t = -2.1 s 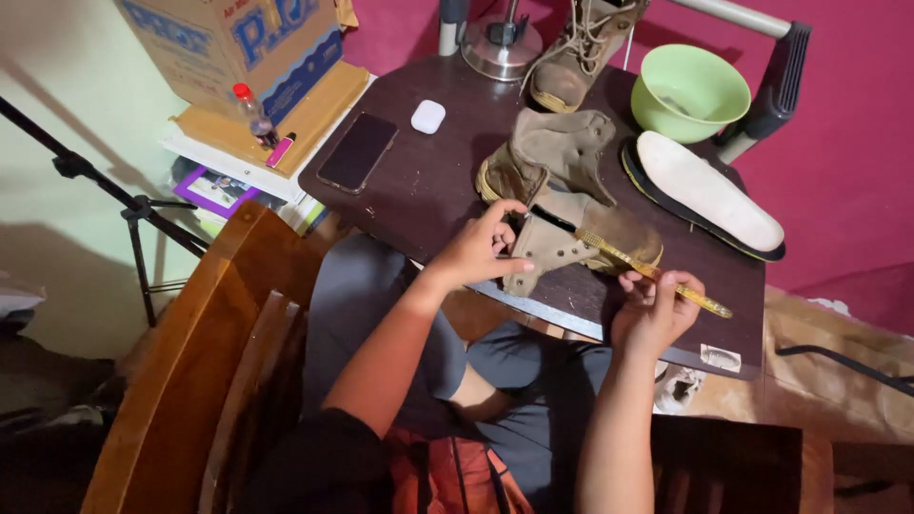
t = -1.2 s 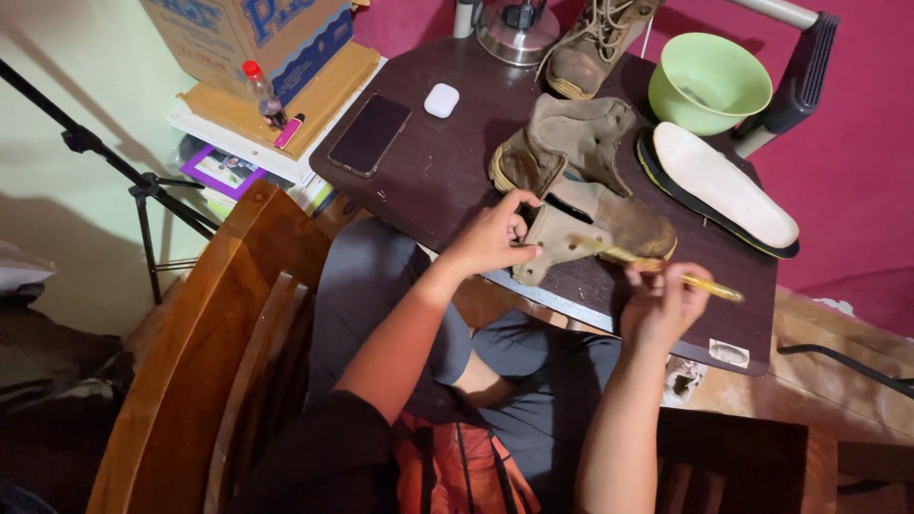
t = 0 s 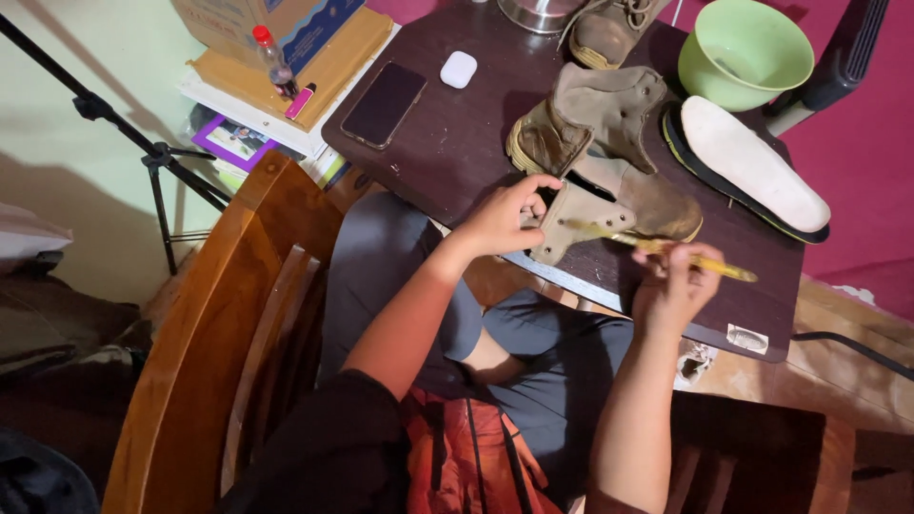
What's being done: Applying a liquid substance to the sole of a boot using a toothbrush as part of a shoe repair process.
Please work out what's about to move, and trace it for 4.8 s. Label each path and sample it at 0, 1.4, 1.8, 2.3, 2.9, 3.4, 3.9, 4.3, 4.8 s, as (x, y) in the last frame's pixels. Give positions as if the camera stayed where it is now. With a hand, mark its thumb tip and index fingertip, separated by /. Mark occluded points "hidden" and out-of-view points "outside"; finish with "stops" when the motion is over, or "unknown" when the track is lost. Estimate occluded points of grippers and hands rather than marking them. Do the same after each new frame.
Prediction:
yellow toothbrush: (663, 248) (674, 255) (648, 232) (666, 231) (690, 200) (685, 211) (665, 225) (643, 211) (622, 193)
right hand: (686, 246)/(690, 249) (669, 240)/(674, 245) (657, 230)/(665, 234) (676, 224)/(676, 229) (698, 185)/(695, 193) (683, 198)/(685, 205) (656, 216)/(663, 224) (633, 199)/(639, 208) (596, 184)/(604, 187)

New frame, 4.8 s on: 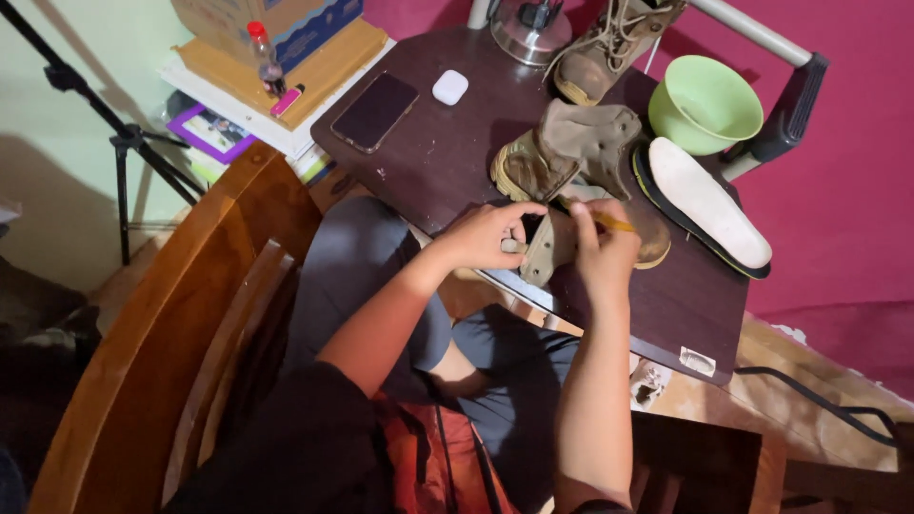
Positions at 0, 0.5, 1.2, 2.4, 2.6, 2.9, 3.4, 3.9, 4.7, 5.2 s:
yellow toothbrush: (597, 216) (630, 232) (619, 240) (699, 297) (707, 311) (699, 307) (703, 297) (784, 138) (713, 174) (695, 195)
unlaced brown boot: (574, 193) (573, 193) (574, 190) (590, 194) (606, 200) (607, 197) (606, 195) (587, 169) (596, 180) (595, 164)
left hand: (521, 260)/(544, 211) (521, 259)/(544, 210) (522, 262)/(547, 212) (647, 259)/(648, 221) (625, 278)/(622, 268) (639, 243)/(635, 217) (633, 175)/(641, 164) (611, 115)/(638, 115) (604, 131)/(609, 151) (600, 109)/(608, 134)
right hand: (574, 205)/(581, 209) (618, 223)/(624, 233) (604, 233)/(614, 239) (738, 315)/(719, 305) (742, 322)/(721, 310) (734, 312)/(715, 304) (719, 316)/(722, 307) (792, 128)/(794, 118) (695, 177)/(729, 166) (674, 198)/(674, 196)

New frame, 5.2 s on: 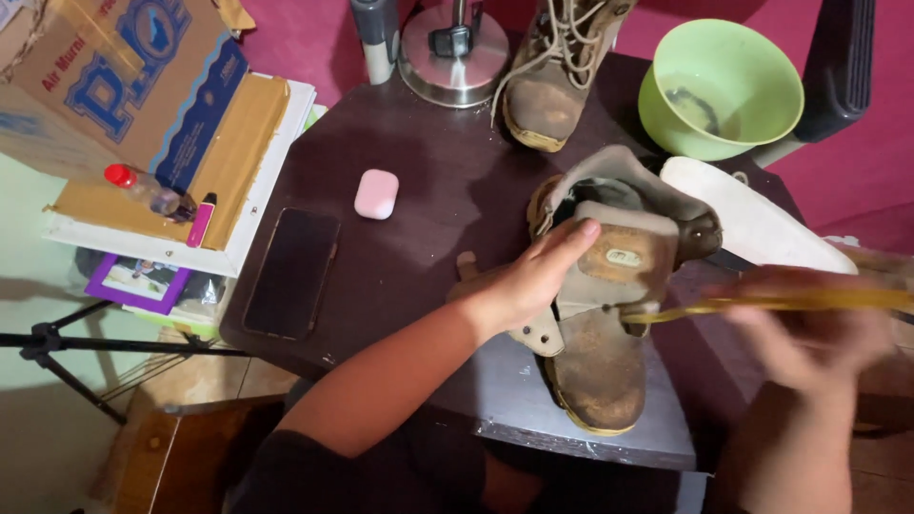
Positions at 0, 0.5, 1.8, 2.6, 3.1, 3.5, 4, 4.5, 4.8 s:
yellow toothbrush: (764, 300) (738, 282) (734, 280) (757, 268) (751, 245) (750, 249) (757, 255) (761, 265) (771, 255)
left hand: (590, 223)/(604, 213) (593, 227)/(606, 216) (592, 232)/(636, 238) (626, 285)/(638, 240) (615, 270)/(626, 246) (616, 266)/(626, 228) (622, 269)/(631, 232) (623, 272)/(626, 238) (619, 270)/(600, 195)
right hand: (731, 308)/(730, 301) (707, 293)/(749, 265) (784, 287)/(847, 269) (841, 282)/(817, 260) (778, 235)/(821, 229) (770, 244)/(819, 236) (795, 249)/(845, 252) (799, 261)/(852, 260) (812, 252)/(862, 256)

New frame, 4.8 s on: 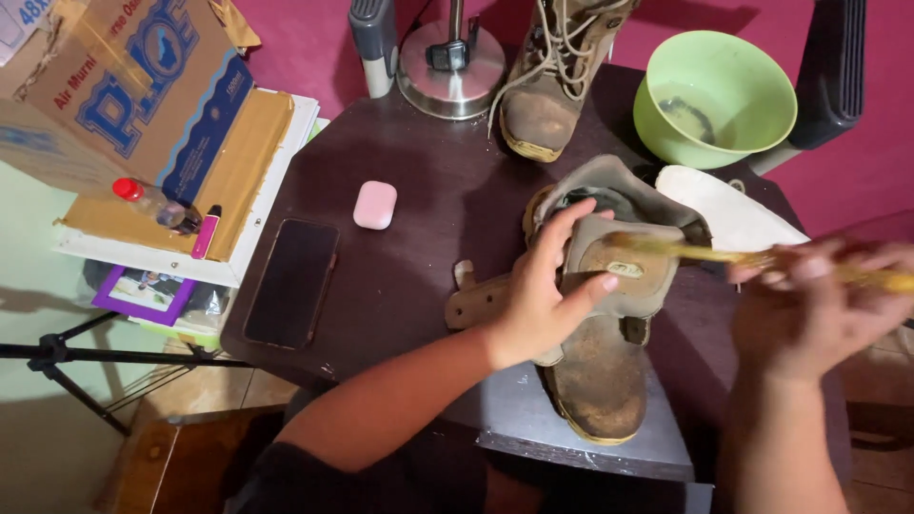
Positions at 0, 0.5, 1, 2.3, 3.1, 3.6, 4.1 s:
yellow toothbrush: (764, 261) (809, 256) (765, 256) (744, 252) (762, 255) (767, 259) (762, 251)
left hand: (613, 277)/(593, 204) (625, 294)/(611, 219) (611, 310)/(595, 196) (616, 300)/(609, 221) (604, 290)/(612, 230) (603, 291)/(614, 233) (599, 287)/(611, 238)
right hand: (804, 258)/(853, 261) (901, 262)/(883, 265) (804, 242)/(845, 236) (791, 251)/(827, 245) (804, 242)/(837, 225) (797, 251)/(824, 237) (795, 240)/(816, 232)

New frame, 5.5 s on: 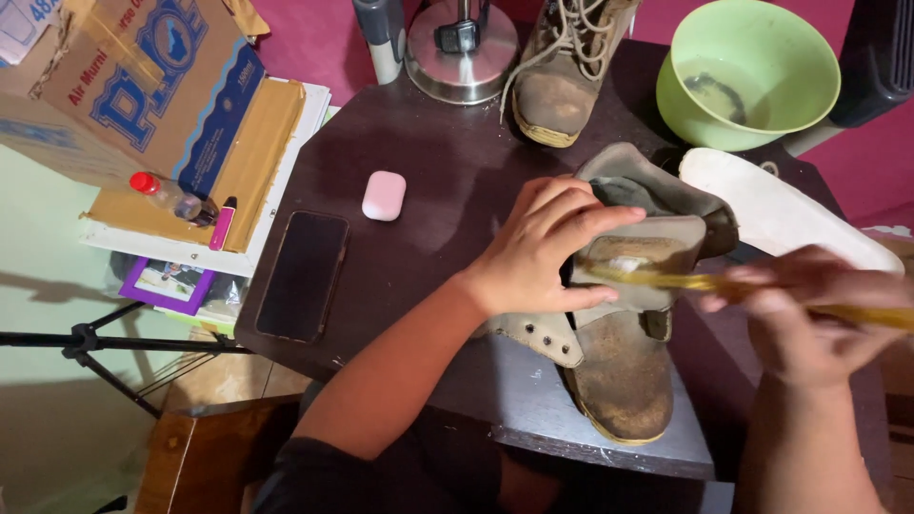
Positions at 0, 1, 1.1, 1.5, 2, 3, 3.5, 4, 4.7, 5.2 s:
yellow toothbrush: (750, 293) (780, 267) (787, 249) (780, 255) (792, 246) (784, 261) (781, 264) (774, 266) (772, 298) (772, 309)
left hand: (614, 293)/(636, 215) (618, 290)/(632, 218) (616, 290)/(632, 216) (616, 285)/(632, 217) (619, 289)/(632, 218) (619, 287)/(632, 218) (620, 288)/(632, 216) (619, 287)/(634, 217) (621, 279)/(631, 216) (624, 277)/(628, 212)
right hand: (748, 289)/(780, 286) (807, 262)/(833, 253) (834, 235)/(866, 234) (785, 250)/(816, 241) (821, 235)/(862, 235) (811, 262)/(848, 252) (809, 261)/(846, 255) (808, 261)/(844, 250) (766, 291)/(798, 290) (829, 319)/(808, 332)

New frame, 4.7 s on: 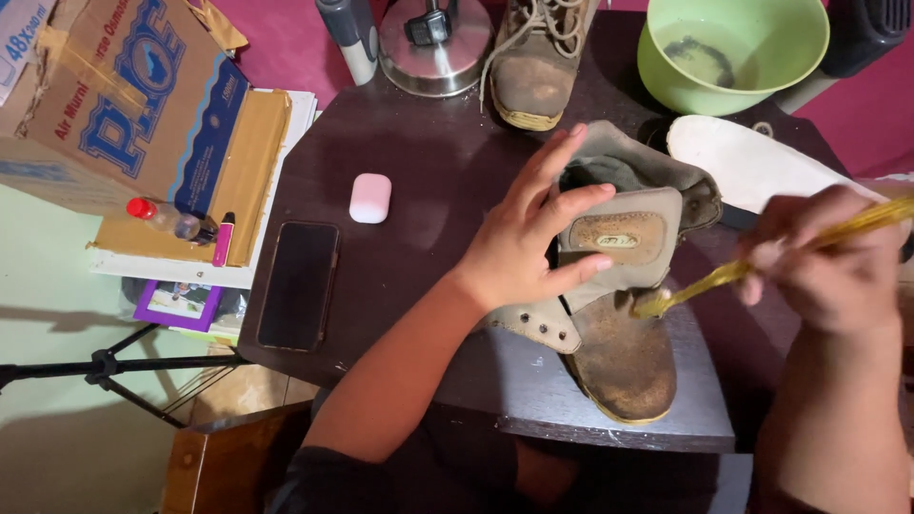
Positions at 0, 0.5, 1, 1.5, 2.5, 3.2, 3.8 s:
yellow toothbrush: (768, 260) (772, 270) (755, 249) (747, 252) (745, 243) (748, 255) (745, 266)
left hand: (611, 255)/(612, 191) (614, 253)/(609, 188) (613, 244)/(608, 185) (607, 239)/(607, 187) (597, 231)/(596, 202) (583, 225)/(583, 193) (574, 218)/(588, 185)
right hand: (762, 253)/(794, 249) (831, 275)/(811, 291) (773, 240)/(811, 237) (743, 248)/(762, 250) (717, 241)/(747, 249) (752, 257)/(750, 252) (751, 277)/(746, 275)

